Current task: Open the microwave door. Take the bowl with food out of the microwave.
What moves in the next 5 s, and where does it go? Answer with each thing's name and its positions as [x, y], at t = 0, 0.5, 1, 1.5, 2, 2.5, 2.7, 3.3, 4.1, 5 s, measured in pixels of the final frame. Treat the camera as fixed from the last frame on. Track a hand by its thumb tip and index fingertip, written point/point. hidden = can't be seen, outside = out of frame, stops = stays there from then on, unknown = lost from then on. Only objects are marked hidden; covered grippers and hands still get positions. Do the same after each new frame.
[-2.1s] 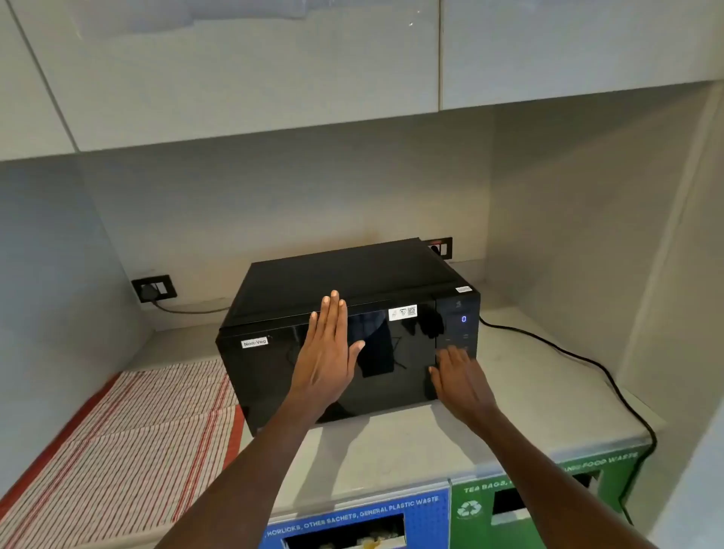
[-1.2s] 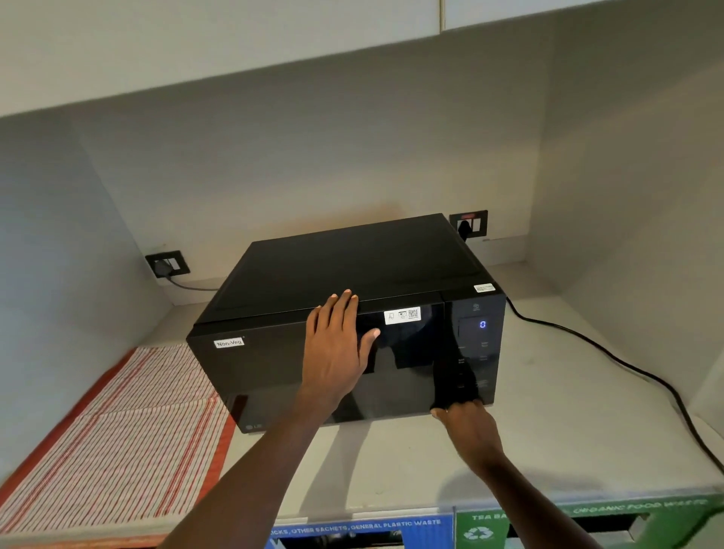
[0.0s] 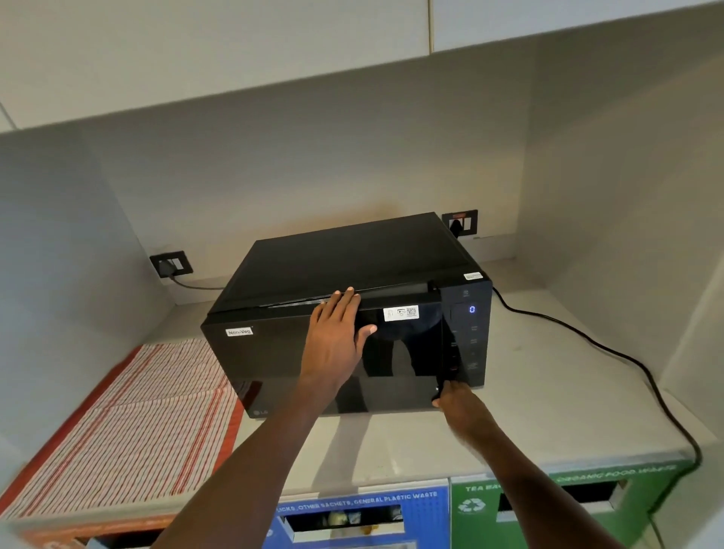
black microwave door: [330, 363] [328, 373] [313, 396] [284, 435] [243, 484] [187, 519] [157, 523] [149, 520] [161, 461] [161, 461]
left hand: [372, 321]/[355, 292] [355, 327]/[351, 302] [344, 343]/[345, 317] [305, 380]/[317, 352] [246, 403]/[265, 387] [190, 406]/[195, 415] [180, 407]/[180, 410] [198, 391]/[187, 403] [287, 350]/[283, 353] [310, 329]/[316, 341]
right hand: [441, 400]/[441, 396] [435, 385]/[444, 390] [437, 339]/[439, 370] [366, 403]/[372, 409] [253, 454]/[274, 460] [122, 519]/[179, 526] [90, 528]/outside [84, 524]/outside [352, 352]/[359, 363] [349, 321]/[352, 335]

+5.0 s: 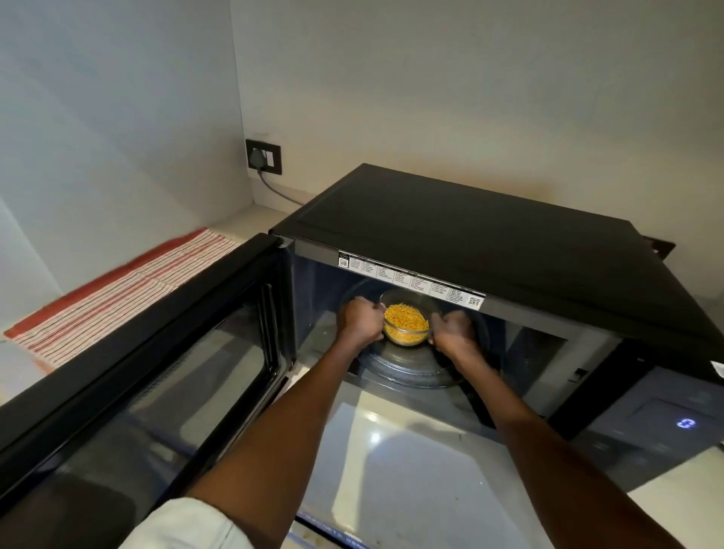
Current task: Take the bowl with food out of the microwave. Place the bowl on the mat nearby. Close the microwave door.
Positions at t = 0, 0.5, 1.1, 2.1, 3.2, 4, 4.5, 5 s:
glass bowl of yellow food: [406, 320] [398, 334] [376, 359] [268, 233] [145, 243] [166, 307] [170, 316] [170, 318]
left hand: [384, 304]/[386, 323] [373, 324]/[361, 336] [339, 340]/[322, 339] [205, 189]/[191, 198] [105, 222]/[101, 235] [127, 304]/[111, 299] [131, 305]/[115, 305] [123, 251]/[117, 267]
right hand: [435, 316]/[431, 336] [429, 330]/[427, 350] [417, 351]/[424, 390] [318, 211]/[318, 257] [166, 230]/[141, 234] [169, 303]/[184, 303] [175, 316]/[189, 311] [172, 247]/[181, 251]

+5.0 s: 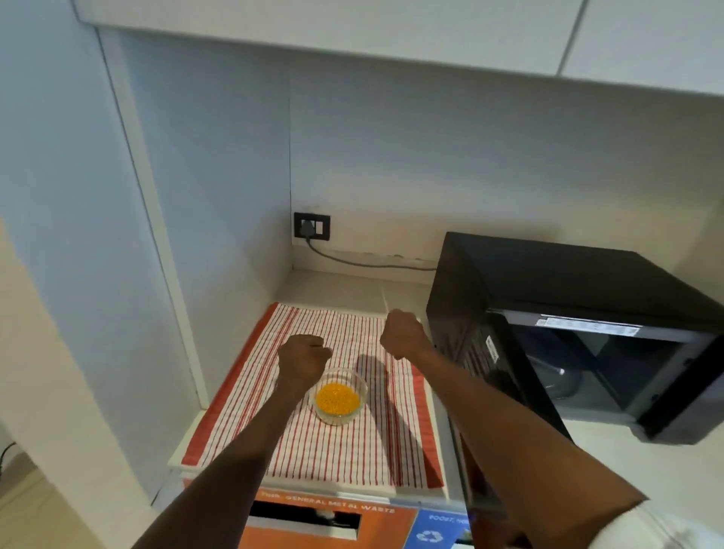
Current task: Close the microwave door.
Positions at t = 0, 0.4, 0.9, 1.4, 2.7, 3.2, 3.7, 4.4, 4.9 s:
black microwave door: [515, 424] [515, 424] [543, 473] [578, 469] [668, 438] [637, 408] [622, 395] stops
left hand: [332, 349]/[325, 364] [447, 359]/[436, 333] [526, 401]/[502, 347] [553, 400]/[521, 346] [645, 379]/[630, 351] [622, 358]/[617, 332] [616, 342]/[608, 317] [608, 336]/[601, 308] [611, 339]/[605, 309]
right hand: [392, 337]/[388, 338] [452, 299]/[452, 296] [508, 326]/[520, 331] [530, 348]/[539, 350] outside/[693, 378] outside outside outside/[715, 330] outside/[722, 328]

